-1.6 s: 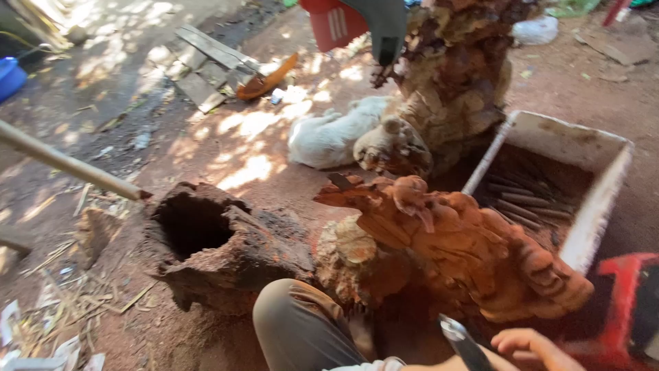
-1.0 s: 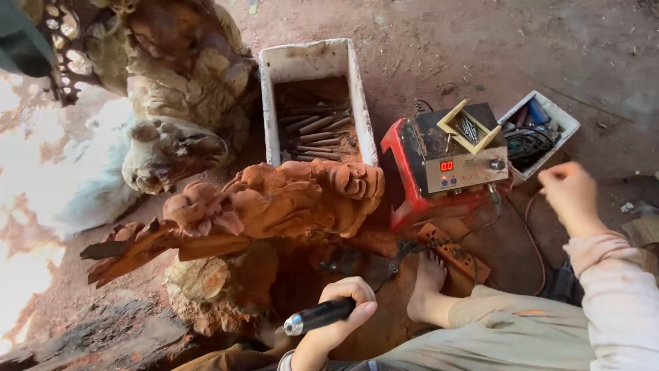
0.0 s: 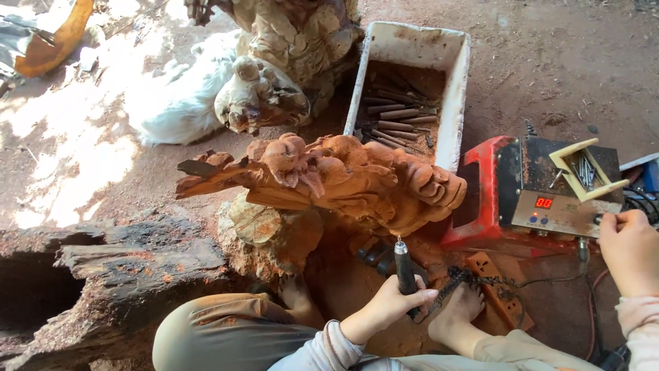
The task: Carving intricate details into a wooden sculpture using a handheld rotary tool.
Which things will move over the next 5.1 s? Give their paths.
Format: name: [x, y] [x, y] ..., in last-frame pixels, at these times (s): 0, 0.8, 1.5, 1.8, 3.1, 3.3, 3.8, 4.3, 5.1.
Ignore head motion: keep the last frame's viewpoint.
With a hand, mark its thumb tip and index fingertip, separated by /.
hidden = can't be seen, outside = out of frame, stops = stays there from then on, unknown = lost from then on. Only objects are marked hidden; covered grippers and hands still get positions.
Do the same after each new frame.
black handheld rotary carving tool: [406, 273] [403, 271] [396, 248] [380, 236] [372, 222] [374, 221] [374, 221] [373, 222] [390, 202]
left hand: [433, 293]/[424, 302] [429, 290]/[420, 300] [415, 266]/[404, 274] [377, 233]/[387, 251] [369, 218]/[379, 224] [372, 217]/[379, 226] [373, 216]/[381, 225] [370, 219]/[378, 224] [414, 223]/[410, 209]
right hand: [611, 215]/[618, 222] [598, 219]/[614, 231] [593, 229]/[601, 236] [438, 239]/[448, 248] [369, 198]/[369, 212] [372, 197]/[371, 211] [373, 195]/[372, 211] [369, 198]/[367, 211] [375, 194]/[382, 196]

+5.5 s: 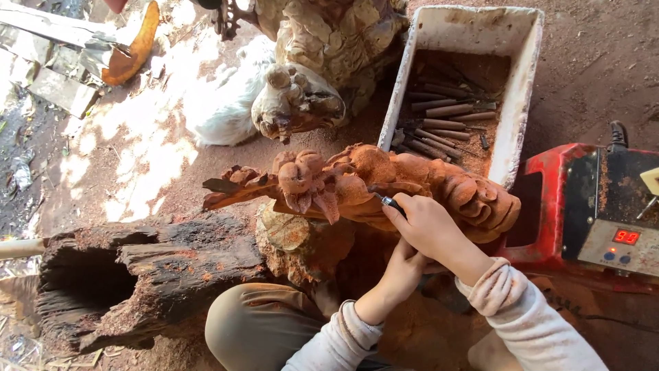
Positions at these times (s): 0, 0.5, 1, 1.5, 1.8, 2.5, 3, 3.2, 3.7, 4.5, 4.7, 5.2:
black handheld rotary carving tool: [408, 220] [408, 216] [411, 216] [414, 218] [415, 218] [420, 222] [424, 224] [424, 223] [424, 222] [429, 224] [432, 227] [419, 227]
left hand: [432, 247]/[435, 236] [433, 241]/[433, 222] [433, 241]/[433, 221] [435, 243]/[435, 222] [435, 244]/[437, 224] [437, 246]/[438, 228] [441, 249]/[442, 232] [440, 247]/[438, 229] [441, 250]/[442, 232] [445, 251]/[448, 237] [446, 252]/[447, 236] [433, 252]/[436, 236]
right hand: [387, 209]/[399, 213] [387, 206]/[402, 212] [390, 204]/[406, 214] [394, 203]/[409, 214] [395, 203]/[408, 213] [402, 203]/[412, 214] [407, 204]/[419, 219] [408, 206]/[415, 217] [408, 204]/[415, 215] [413, 205]/[422, 217] [416, 207]/[425, 219] [407, 207]/[411, 214]

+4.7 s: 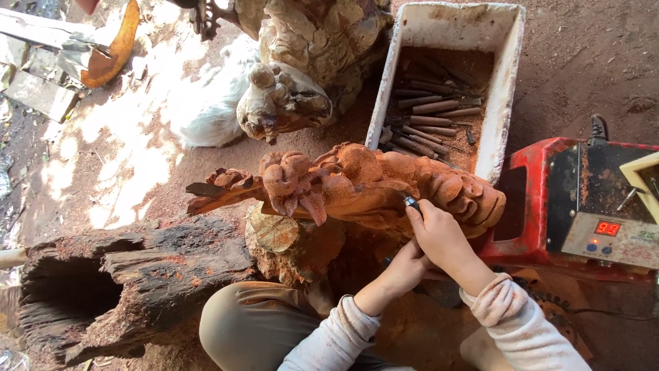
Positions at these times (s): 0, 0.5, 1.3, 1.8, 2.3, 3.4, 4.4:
black handheld rotary carving tool: [424, 226] [411, 227] [411, 227] [410, 228] [415, 229] [439, 222] [435, 225]
left hand: [439, 251]/[440, 235] [425, 251]/[428, 235] [420, 250]/[425, 234] [422, 251]/[426, 235] [422, 253]/[428, 237] [455, 241]/[458, 220] [449, 246]/[449, 231]
right hand: [408, 207]/[417, 219] [399, 207]/[403, 213] [398, 206]/[405, 217] [398, 205]/[406, 218] [404, 208]/[410, 219] [420, 204]/[426, 204] [419, 207]/[421, 210]

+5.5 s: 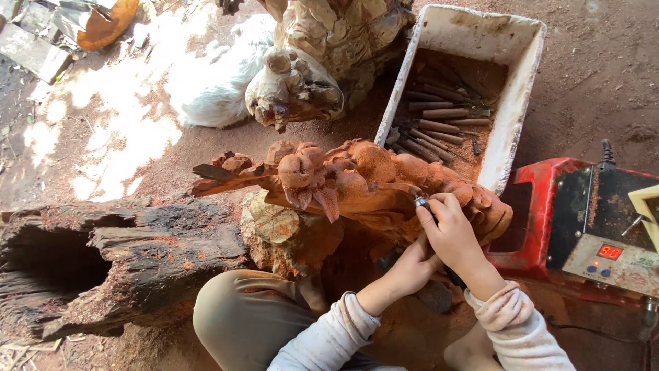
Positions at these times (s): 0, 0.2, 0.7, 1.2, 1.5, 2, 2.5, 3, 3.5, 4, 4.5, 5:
black handheld rotary carving tool: [436, 231] [435, 230] [448, 245] [450, 241] [450, 240] [450, 243] [441, 239] [431, 239] [395, 256] [385, 246] [400, 246] [373, 246]
left hand: [448, 251]/[446, 234] [451, 255]/[448, 235] [454, 252]/[452, 233] [463, 248]/[461, 241] [470, 251]/[465, 243] [468, 256]/[464, 244] [454, 250]/[452, 232] [447, 253]/[444, 235] [399, 258]/[406, 249] [384, 239]/[397, 241] [402, 242]/[409, 249] [374, 254]/[377, 248]
right hand: [419, 210]/[422, 214] [419, 210]/[423, 213] [428, 206]/[428, 216] [429, 203]/[429, 214] [432, 203]/[428, 213] [433, 208]/[428, 216] [424, 215]/[423, 215] [413, 219]/[411, 221] [396, 228]/[385, 236] [382, 217]/[374, 228] [402, 217]/[389, 233] [379, 227]/[367, 237]

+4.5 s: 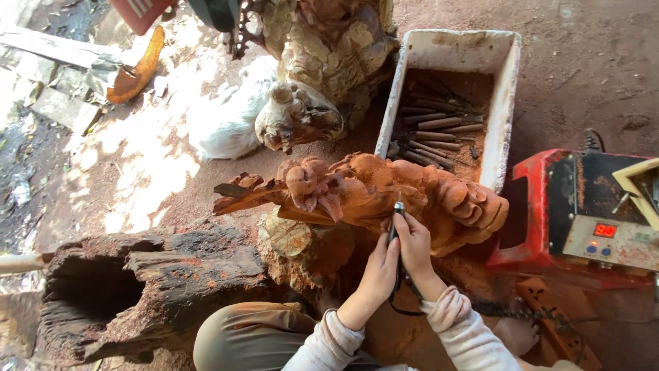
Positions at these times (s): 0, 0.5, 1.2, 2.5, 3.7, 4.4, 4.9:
black handheld rotary carving tool: [395, 240] [370, 243] [373, 237] [362, 230] [352, 231] [359, 230] [363, 231]
left hand: [395, 235]/[405, 243] [371, 249]/[376, 245] [374, 244]/[377, 236] [370, 236]/[353, 227] [355, 238]/[343, 222] [361, 239]/[348, 226] [369, 241]/[354, 230]
right hand: [394, 213]/[385, 230] [374, 224]/[364, 235] [378, 217]/[367, 232] [380, 213]/[363, 232] [367, 210]/[358, 213] [372, 205]/[368, 210] [377, 208]/[371, 210]

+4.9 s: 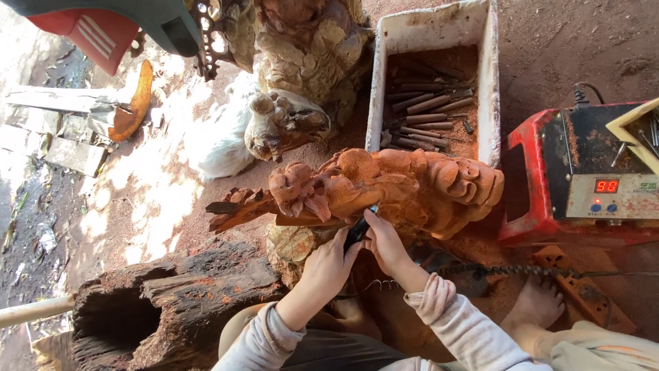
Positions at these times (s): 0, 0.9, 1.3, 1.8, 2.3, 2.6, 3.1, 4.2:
black handheld rotary carving tool: [354, 233] [351, 235] [334, 236] [334, 234] [337, 235] [338, 234] [374, 246] [385, 255]
left hand: [360, 243]/[346, 232] [355, 249]/[345, 238] [337, 241]/[327, 230] [337, 241]/[327, 227] [341, 241]/[331, 230] [344, 241]/[330, 229] [375, 261]/[368, 240] [390, 266]/[382, 249]
right hand: [363, 208]/[363, 209] [365, 215]/[350, 223] [347, 215]/[342, 224] [348, 208]/[344, 221] [349, 211]/[345, 220] [350, 209]/[350, 219] [369, 216]/[365, 231] [379, 223]/[374, 239]

